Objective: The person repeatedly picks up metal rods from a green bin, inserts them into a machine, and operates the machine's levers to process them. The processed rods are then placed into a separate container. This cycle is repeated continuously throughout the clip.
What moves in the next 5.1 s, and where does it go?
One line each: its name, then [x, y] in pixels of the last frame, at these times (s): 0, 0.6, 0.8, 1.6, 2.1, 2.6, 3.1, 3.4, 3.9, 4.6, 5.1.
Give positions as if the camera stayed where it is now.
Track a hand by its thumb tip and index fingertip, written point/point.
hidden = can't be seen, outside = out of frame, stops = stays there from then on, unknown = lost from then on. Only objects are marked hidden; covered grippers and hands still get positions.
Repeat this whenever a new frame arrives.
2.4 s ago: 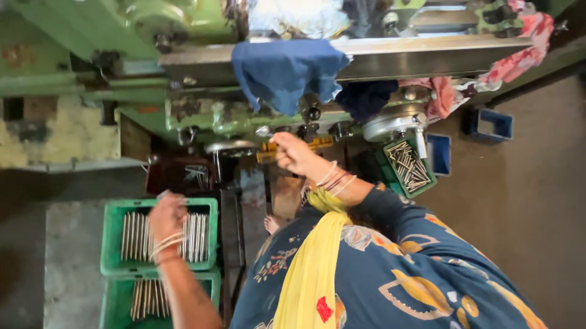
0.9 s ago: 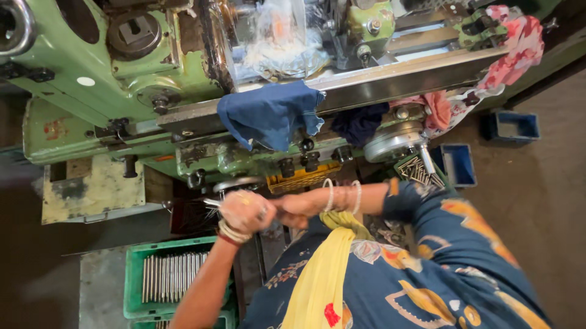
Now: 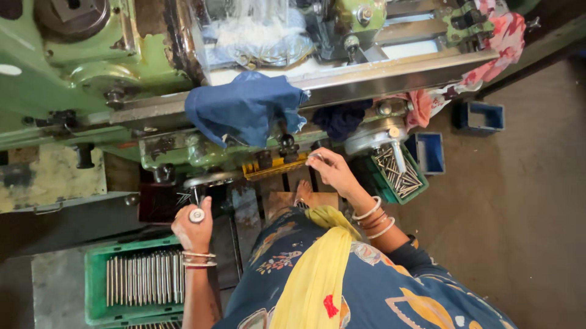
steel rod: hidden outside outside outside outside outside outside outside outside [269, 1] [265, 1]
steel rod: [197, 216] [255, 15] [275, 14] [268, 9] [267, 4] [268, 4] [268, 2] [269, 1] [264, 1] [263, 3] [253, 4]
metal lathe dog clamp: [197, 212] hidden hidden outside outside outside outside outside outside [233, 2] [228, 2]
left hand: [208, 198]/[199, 217] outside outside outside outside outside outside outside outside outside outside
right hand: [312, 160]/[310, 162] outside outside outside outside outside outside outside [410, 10]/[411, 7] outside [412, 3]/outside

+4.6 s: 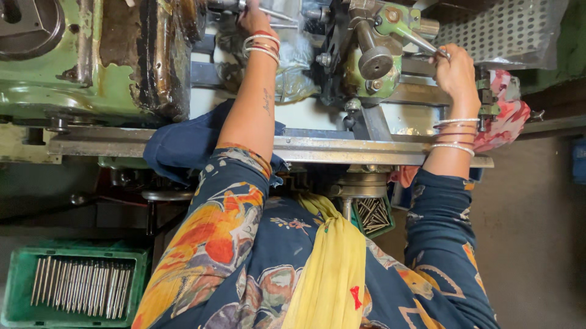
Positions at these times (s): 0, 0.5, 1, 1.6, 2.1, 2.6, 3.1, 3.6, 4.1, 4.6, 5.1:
steel rod: [278, 26] [272, 21] hidden hidden [80, 258] [113, 277] [119, 269] [155, 219] [101, 236] [141, 223] [34, 298]
steel rod: [275, 14] [265, 11] [262, 4] hidden hidden hidden hidden hidden hidden hidden hidden
metal lathe dog clamp: [241, 5] [235, 2] [230, 0] hidden hidden hidden hidden hidden hidden hidden hidden
metal lathe dog clamp: hidden hidden hidden hidden [62, 240] [88, 255] [82, 250] [119, 200] [54, 223] [98, 212] outside
tailstock lever with black knob: [418, 38] [420, 47] [424, 50] stops
flat metal snap gauge: hidden hidden hidden hidden hidden hidden [97, 155] [150, 221] [170, 210] [155, 245] [171, 91]
left hand: outside outside [299, 41]/[288, 29] [57, 193]/[41, 193] [78, 244]/[58, 248] [88, 267]/[91, 261] [84, 254]/[101, 242] [125, 202]/[147, 191] [52, 230]/[77, 224] [107, 216]/[138, 207] outside/[3, 291]
right hand: [441, 51]/[435, 60] [429, 67]/[429, 50] [458, 156]/[447, 161] [362, 198]/[367, 178] [248, 203]/[250, 195] unknown

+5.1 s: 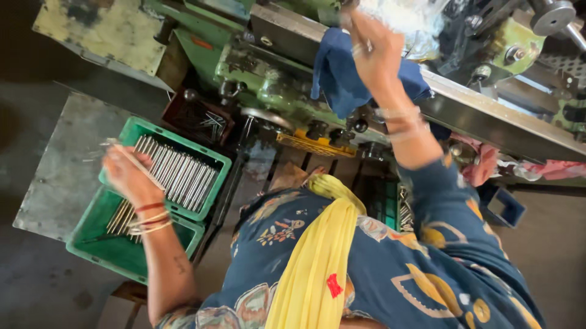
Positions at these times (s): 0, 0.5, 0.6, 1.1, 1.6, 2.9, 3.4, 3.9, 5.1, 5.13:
steel rod: [139, 166] [180, 156] [193, 151] [263, 138] [247, 144] hidden hidden hidden hidden hidden
metal lathe dog clamp: [112, 143] [178, 149] [193, 143] [272, 133] [258, 137] [377, 116] [381, 104] [307, 113] [293, 150] [295, 150]
left hand: [111, 148]/[121, 150] [191, 142]/[177, 142] [205, 140]/[191, 136] [271, 139]/[259, 123] [257, 147]/[243, 132] unknown
right hand: [355, 21]/[353, 11] [291, 6]/[285, 5] [284, 86]/[278, 90] [278, 127]/[276, 131] [272, 136]/[272, 147] [382, 127]/[377, 129] [388, 115]/[383, 117] [309, 126]/[311, 128] [295, 141]/[300, 167] [299, 139]/[304, 166]

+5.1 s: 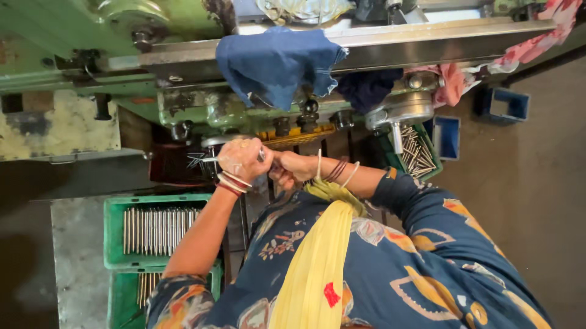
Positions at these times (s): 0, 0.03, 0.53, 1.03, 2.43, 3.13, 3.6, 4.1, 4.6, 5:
steel rod: hidden hidden hidden outside hidden hidden outside [187, 136] [223, 162] [220, 158]
steel rod: [261, 155] [263, 154] outside outside hidden outside outside hidden hidden hidden
metal lathe dog clamp: hidden hidden hidden outside hidden hidden hidden [185, 132] [223, 160] [220, 152]
metal lathe dog clamp: [266, 155] [267, 154] outside outside hidden outside hidden hidden hidden hidden
left hand: [266, 141]/[254, 147] [270, 140]/[258, 145] outside outside unknown
right hand: [261, 146]/[277, 168] [265, 143]/[280, 165] [376, 43]/[380, 39] outside outside outside [479, 70]/[479, 65] [301, 129]/[301, 125] [236, 147]/[238, 155] [238, 152]/[237, 152]

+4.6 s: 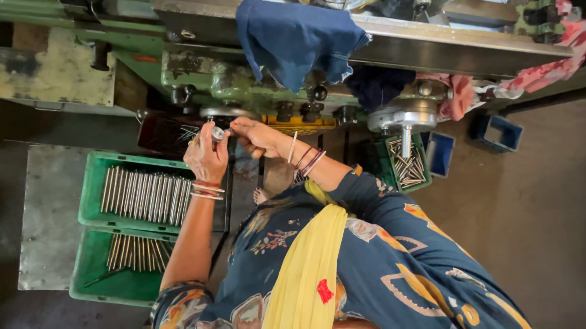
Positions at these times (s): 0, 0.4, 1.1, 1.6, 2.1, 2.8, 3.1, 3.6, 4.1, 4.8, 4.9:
steel rod: hidden hidden hidden hidden hidden [204, 123] [257, 131] [262, 122] [269, 129] [195, 146] [190, 155]
metal lathe dog clamp: [218, 133] [215, 124] [311, 92] [333, 86] [326, 93] [258, 105] [266, 104] [269, 93] [270, 126] [196, 143] [190, 154]
right hand: [233, 123]/[233, 132] [235, 129]/[234, 129] [327, 95]/[324, 102] [346, 91]/[346, 99] [341, 98]/[341, 107] [270, 109]/[269, 117] [277, 109]/[273, 118] [285, 91]/[284, 96] [273, 126]/[288, 148] [337, 137]/[334, 143] [344, 136]/[340, 142]

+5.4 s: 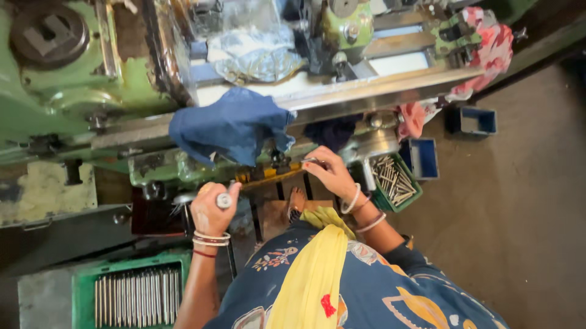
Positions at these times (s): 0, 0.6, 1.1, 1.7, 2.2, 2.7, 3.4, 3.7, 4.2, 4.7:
steel rod: hidden outside outside outside outside outside [259, 17] [245, 21] [209, 32] [156, 49]
steel rod: [223, 201] [265, 20] [264, 20] [263, 12] [263, 14] [261, 7] [255, 8] [251, 7] [243, 6] hidden
metal lathe dog clamp: [224, 199] [230, 80] [234, 2] outside outside outside [226, 12] [223, 11] [216, 9] hidden
metal lathe dog clamp: hidden [222, 3] [222, 3] [222, 3] [222, 3] [222, 1] hidden hidden hidden [158, 53]
left hand: [240, 183]/[224, 198] outside outside outside outside outside outside unknown
right hand: [305, 164]/[304, 163] outside [404, 6]/outside [407, 6]/outside [406, 1]/outside [401, 4]/[395, 5] [406, 3]/[401, 2] [402, 19]/[400, 9] [499, 74]/[507, 65] [412, 126]/[411, 122]

